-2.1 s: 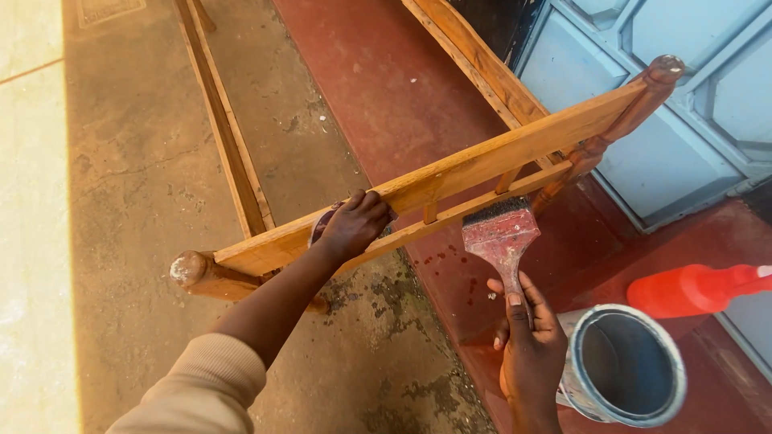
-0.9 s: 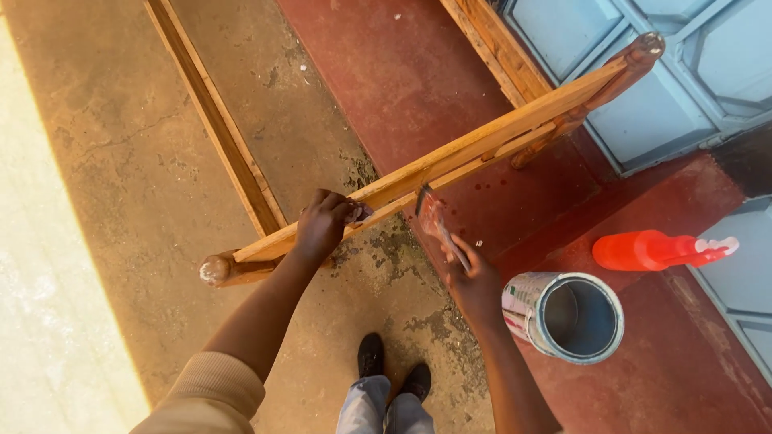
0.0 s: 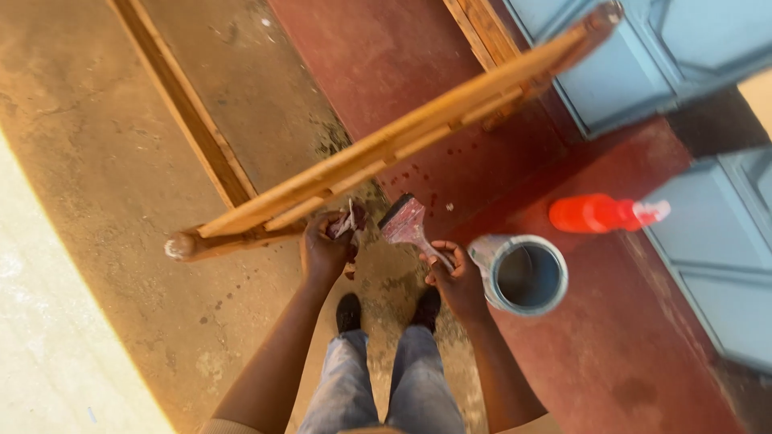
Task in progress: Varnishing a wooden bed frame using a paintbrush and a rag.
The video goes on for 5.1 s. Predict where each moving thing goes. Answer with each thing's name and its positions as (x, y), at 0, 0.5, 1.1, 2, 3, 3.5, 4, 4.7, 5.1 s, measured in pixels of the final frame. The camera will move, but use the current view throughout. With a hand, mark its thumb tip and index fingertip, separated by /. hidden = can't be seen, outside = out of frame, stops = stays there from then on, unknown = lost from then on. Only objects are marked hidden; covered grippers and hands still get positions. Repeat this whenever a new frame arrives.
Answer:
wide red paintbrush: (411, 230) (562, 280) (537, 243) hidden (537, 256) (416, 273) (274, 283) (153, 213) (146, 218)
purple and white rag: (350, 227) (513, 243) (517, 237) (504, 247) (451, 288) (351, 317) (225, 319) (111, 257) (121, 240)
left hand: (350, 228)/(341, 213) (517, 247)/(513, 230) (522, 240)/(512, 225) (513, 254)/(504, 239) (453, 290)/(445, 277) (350, 318)/(347, 303) (221, 317)/(225, 306) (103, 250)/(109, 245) (111, 236)/(118, 230)
right hand: (433, 256)/(434, 246) (576, 319)/(572, 311) (541, 251)/(544, 242) (529, 250)/(528, 241) (588, 272)/(569, 268) (468, 285)/(454, 281) (325, 292)/(317, 285) (172, 216)/(188, 205) (155, 223)/(163, 212)

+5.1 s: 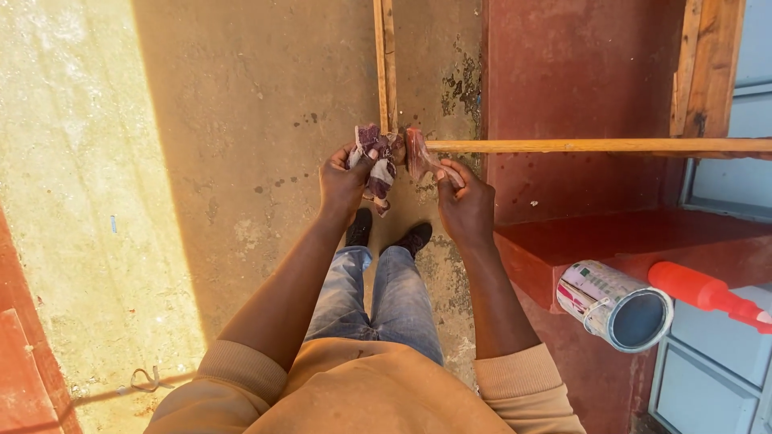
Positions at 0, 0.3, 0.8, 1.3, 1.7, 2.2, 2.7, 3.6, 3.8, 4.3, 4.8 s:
wide red paintbrush: (426, 159) (430, 150) (436, 167) (422, 177) (443, 191) (458, 176) (473, 168) (475, 155) (458, 154) (460, 149) (460, 144)
purple and white rag: (375, 162) (376, 160) (373, 161) (366, 178) (390, 177) (406, 167) (409, 149) (406, 146) (405, 145) (410, 146) (416, 142)
left hand: (373, 154)/(371, 147) (373, 150)/(372, 144) (372, 153)/(371, 146) (362, 171)/(361, 164) (390, 173)/(384, 161) (403, 164)/(398, 150) (406, 145)/(404, 134) (405, 146)/(401, 133) (406, 143)/(401, 132) (414, 143)/(409, 135) (416, 142)/(415, 136)
right hand: (441, 174)/(444, 161) (443, 176)/(448, 160) (452, 190)/(455, 173) (429, 195)/(433, 176) (448, 207)/(449, 192) (460, 192)/(465, 180) (477, 190)/(483, 173) (478, 180)/(486, 159) (461, 175)/(467, 155) (461, 168)/(467, 153) (463, 165)/(467, 152)

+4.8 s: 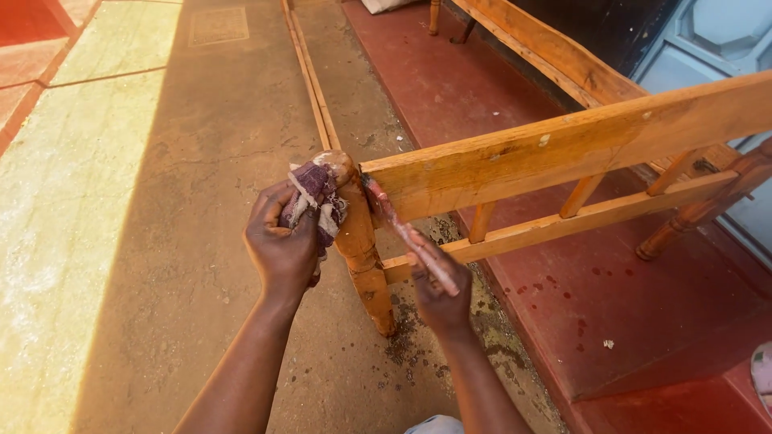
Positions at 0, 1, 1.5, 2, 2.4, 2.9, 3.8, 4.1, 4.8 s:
wide red paintbrush: (396, 221) (398, 195) (399, 185) (395, 226) (380, 271) (384, 259) (446, 257) (444, 257) (464, 246)
purple and white rag: (315, 200) (335, 208) (321, 210) (273, 245) (279, 250) (287, 255) (356, 182) (377, 243) (381, 181)
left hand: (316, 202)/(308, 184) (332, 211)/(328, 196) (313, 207)/(310, 199) (261, 227)/(258, 223) (269, 235)/(268, 231) (281, 240)/(277, 237) (373, 193)/(381, 176) (389, 256)/(407, 245) (397, 173)/(376, 146)
right hand: (413, 254)/(414, 236) (411, 222)/(412, 205) (413, 220)/(415, 198) (404, 254)/(407, 238) (391, 302)/(385, 281) (395, 283)/(393, 266) (462, 289)/(467, 269) (461, 289)/(466, 270) (483, 281)/(489, 257)

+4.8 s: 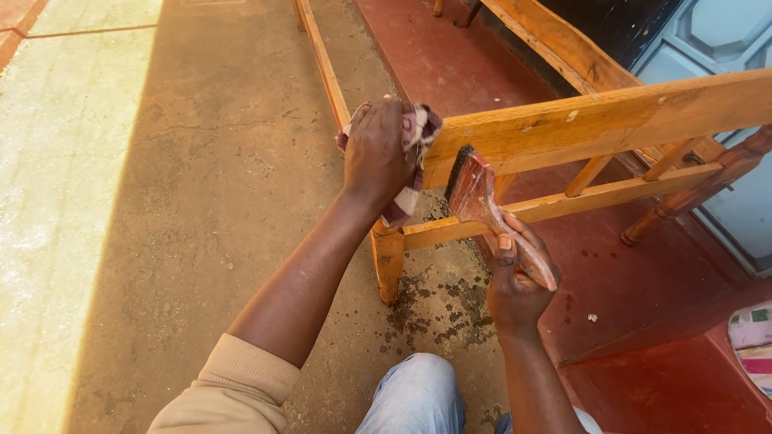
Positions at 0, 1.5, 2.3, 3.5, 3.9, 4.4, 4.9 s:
wide red paintbrush: (487, 207) (430, 193) (481, 161) outside outside outside outside
purple and white rag: (408, 142) (366, 121) (377, 130) (295, 14) outside (376, 49) (448, 83)
left hand: (423, 136)/(407, 105) (372, 136)/(356, 114) (390, 144)/(377, 113) (299, 9)/outside outside (369, 59)/(384, 25) (472, 89)/(468, 61)
right hand: (505, 240)/(509, 220) (430, 220)/(436, 202) (483, 186)/(489, 170) outside outside outside outside

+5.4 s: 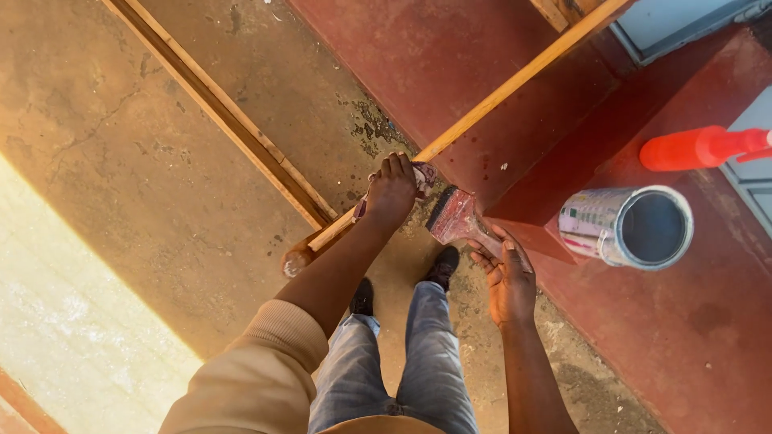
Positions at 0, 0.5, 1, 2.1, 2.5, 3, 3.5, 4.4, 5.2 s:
wide red paintbrush: (466, 222) (507, 174) (504, 130) (384, 158) (354, 200) (382, 165) (355, 185) (349, 202) (367, 202)
purple and white rag: (401, 187) (427, 151) (381, 177) (231, 230) (243, 216) (230, 226) (230, 219) (215, 250) (254, 242)
left hand: (424, 198)/(397, 153) (447, 160)/(424, 118) (367, 184)/(365, 160) (217, 236)/(214, 220) (230, 220)/(230, 212) (217, 231)/(220, 225) (216, 221)/(222, 220) (201, 258)/(210, 253) (253, 253)/(245, 235)
right hand: (511, 240)/(495, 226) (558, 191)/(536, 183) (523, 146)/(517, 130) (386, 186)/(386, 174) (368, 210)/(367, 184) (387, 168)/(387, 166) (366, 199)/(359, 188) (364, 220)/(355, 205) (374, 217)/(369, 201)

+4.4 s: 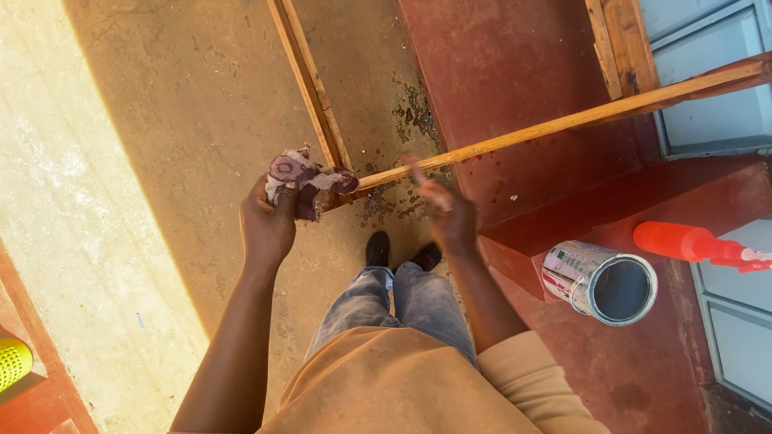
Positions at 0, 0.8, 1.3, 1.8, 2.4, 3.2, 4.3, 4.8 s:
wide red paintbrush: (421, 178) (438, 184) (478, 177) (511, 169) (605, 141) (635, 133) (532, 169) (591, 170)
purple and white rag: (306, 178) (331, 183) (384, 174) (440, 161) (536, 134) (469, 164) (434, 187) (431, 201)
left hand: (295, 181)/(299, 179) (328, 192)/(323, 173) (393, 187)/(380, 157) (440, 173)/(445, 146) (536, 139)/(552, 116) (471, 180)/(465, 154) (444, 200)/(430, 180) (443, 216)/(426, 194)
right hand: (427, 199)/(426, 183) (438, 200)/(440, 185) (478, 201)/(486, 182) (512, 193)/(520, 176) (609, 164)/(616, 154) (646, 143)/(647, 135) (533, 189)/(538, 174) (578, 197)/(589, 178)

